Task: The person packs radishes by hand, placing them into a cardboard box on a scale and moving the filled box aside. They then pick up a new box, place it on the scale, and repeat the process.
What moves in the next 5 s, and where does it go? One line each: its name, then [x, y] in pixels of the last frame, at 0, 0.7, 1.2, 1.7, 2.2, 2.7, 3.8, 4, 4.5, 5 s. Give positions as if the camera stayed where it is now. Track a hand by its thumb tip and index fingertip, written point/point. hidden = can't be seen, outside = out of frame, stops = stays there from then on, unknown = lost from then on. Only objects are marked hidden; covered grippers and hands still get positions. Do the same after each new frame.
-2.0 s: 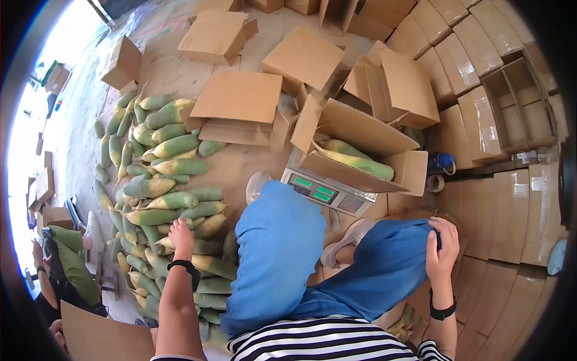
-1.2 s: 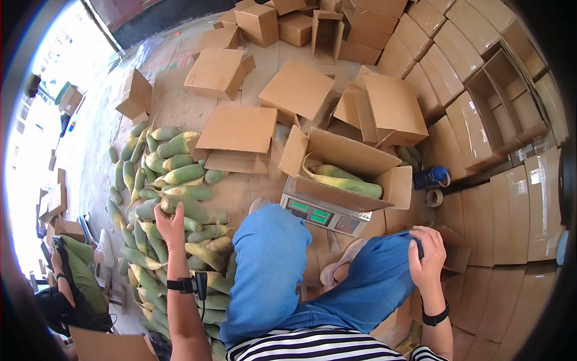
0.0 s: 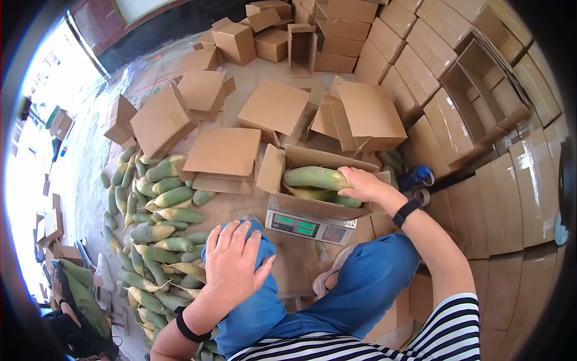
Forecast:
open cardboard box with radishes: [440, 254] [440, 254] [440, 254] [440, 254] [440, 254] [440, 254] [418, 321] [420, 319] [442, 311] [442, 311]
left hand: [269, 259]/[257, 233] [244, 259]/[232, 238] [239, 262]/[225, 242] [237, 258]/[225, 240] [238, 257]/[228, 239] [234, 252]/[224, 235] [253, 245]/[246, 227] [257, 246]/[249, 229] [250, 249]/[241, 229] [266, 167]/[258, 165]
right hand: [340, 192]/[340, 173] [385, 248]/[388, 233] [383, 245]/[386, 233] [399, 237]/[404, 226] [378, 285]/[390, 261] [436, 265]/[427, 270] [429, 331]/[429, 334] [440, 327]/[443, 328] [386, 194]/[390, 202] [380, 196]/[384, 203]

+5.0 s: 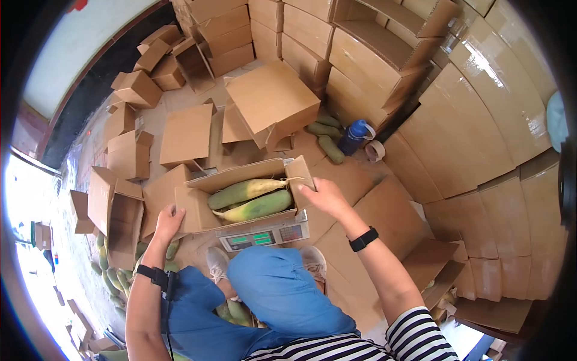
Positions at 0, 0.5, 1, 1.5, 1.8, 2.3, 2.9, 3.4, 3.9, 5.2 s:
open cardboard box: [248, 199] [312, 205] [407, 248] [411, 251] [407, 256] stops
green radish with a long pale tip: [245, 191] [310, 194] [402, 243] hidden hidden hidden hidden hidden hidden hidden
open cardboard box: [122, 221] [122, 221] [122, 221] [122, 221] [122, 221] [122, 221] [126, 226] [145, 208] [230, 200] [128, 242]
left hand: [184, 210]/[180, 209] [242, 207]/[233, 207] [368, 269]/[366, 268] [311, 289]/[307, 269] [178, 295]/[161, 279] [146, 260]/[143, 257] [133, 243]/[137, 242] [139, 239]/[140, 234] [169, 292]/[172, 292] [184, 298]/[179, 296]
right hand: [302, 187]/[313, 190] [382, 206]/[387, 215] [449, 231]/[455, 233] [450, 217]/[455, 210] [364, 198]/[365, 195] [233, 230]/[234, 224] [225, 294]/[214, 288] [199, 234]/[216, 190] [315, 193]/[312, 194] [262, 251]/[260, 241]

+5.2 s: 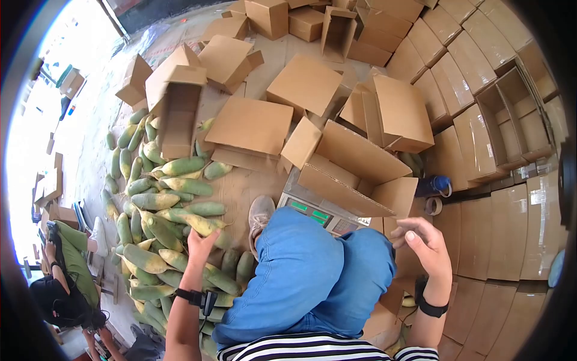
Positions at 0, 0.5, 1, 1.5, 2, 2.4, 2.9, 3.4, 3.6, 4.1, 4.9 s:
yellow-green radish: [196, 222] [316, 165] [349, 163] [338, 176] stops
large green radish with a curled root: [164, 233] [164, 233] [164, 233] [160, 227] [173, 226] [236, 165] [363, 174] [336, 171] stops
long slender green radish: hidden hidden hidden hidden hidden hidden [182, 248] [182, 248] [179, 248] [179, 253] [173, 216]
left hand: [217, 231]/[209, 224] [278, 187]/[284, 155] [229, 251]/[227, 249] [161, 235]/[147, 236] [184, 233]/[166, 221] [191, 176]/[196, 145] [267, 223]/[261, 205] [221, 250]/[214, 243] [194, 262]/[187, 259] [191, 263]/[176, 264] [200, 211]/[195, 218]
right hand: [409, 233]/[400, 224] [360, 220]/[363, 156] [366, 186]/[366, 165] [357, 186]/[350, 172] [373, 196]/[367, 182] [319, 207]/[304, 140] [377, 198]/[380, 167] [365, 189]/[359, 176] [371, 185]/[366, 171] [340, 257]/[332, 234] [358, 258]/[354, 239]

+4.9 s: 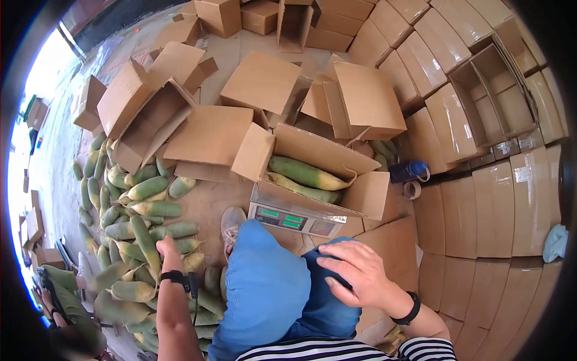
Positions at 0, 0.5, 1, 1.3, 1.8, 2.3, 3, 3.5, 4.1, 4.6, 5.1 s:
long slender green radish: [146, 244] [123, 251] stops
green radish with a pale pointed tip: [177, 231] [177, 231] [177, 231] [179, 231] [182, 233] [343, 182] [309, 194] [309, 194] [309, 194] [309, 194] [311, 185]
left hand: [172, 232]/[170, 239] [227, 261]/[219, 256] [171, 231]/[168, 220] [168, 233]/[167, 231] [158, 271]/[129, 232] [295, 310]/[278, 265] [254, 291]/[239, 267] [259, 293]/[244, 272] [252, 294]/[234, 271] [255, 291]/[239, 269] [237, 163]/[226, 160]
right hand: [333, 279]/[326, 262] [347, 281]/[340, 267] [340, 276]/[333, 262] [332, 274]/[324, 258] [330, 279]/[326, 254] [364, 199]/[376, 168] [400, 196]/[397, 183] [387, 213]/[384, 206] [374, 194]/[370, 194] [367, 193]/[365, 191] [368, 194]/[365, 199]

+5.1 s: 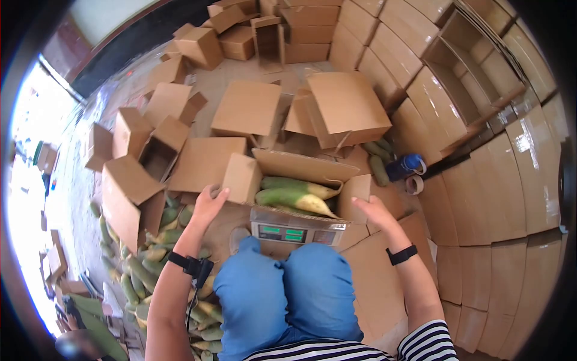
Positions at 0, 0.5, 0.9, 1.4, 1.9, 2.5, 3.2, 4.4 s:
open cardboard box: [298, 191] [325, 196] [415, 273] [428, 306] [425, 317] [425, 317] hidden hidden
large green radish with a curled root: [299, 187] [325, 190] [404, 256] hidden hidden hidden hidden hidden
green radish with a pale pointed tip: [293, 199] [329, 205] [407, 273] hidden hidden hidden hidden hidden
open cardboard box: [131, 200] [131, 200] [131, 200] [131, 200] [131, 200] [131, 200] [125, 207] [234, 158]
left hand: [225, 189]/[217, 187] [259, 183]/[243, 183] [391, 258]/[383, 253] [425, 313]/[425, 305] [261, 296]/[254, 266] [228, 289]/[206, 275] [135, 229]/[148, 222] [184, 258]/[182, 253]
right hand: [353, 199]/[354, 204] [379, 214]/[373, 223] [432, 298]/[428, 297] [422, 335]/[421, 336] [456, 305]/[465, 299] [325, 262]/[313, 255] [394, 276]/[391, 274] [412, 285]/[421, 255]

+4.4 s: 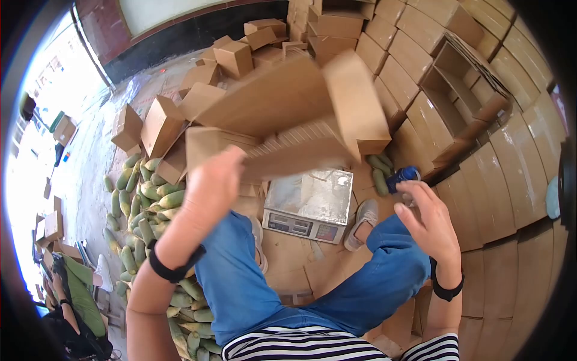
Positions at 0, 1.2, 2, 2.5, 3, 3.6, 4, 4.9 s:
open cardboard box: [279, 122] [319, 181] stops
plump radish with a yellow end: [179, 267] [179, 267] [179, 267] [179, 267] [179, 267] [179, 267] [174, 264] [191, 230]
left hand: [238, 168]/[238, 163] [309, 200]/[312, 197] [134, 265]/[105, 210] unknown
right hand: [400, 207]/[404, 188] [363, 188]/[364, 189] unknown

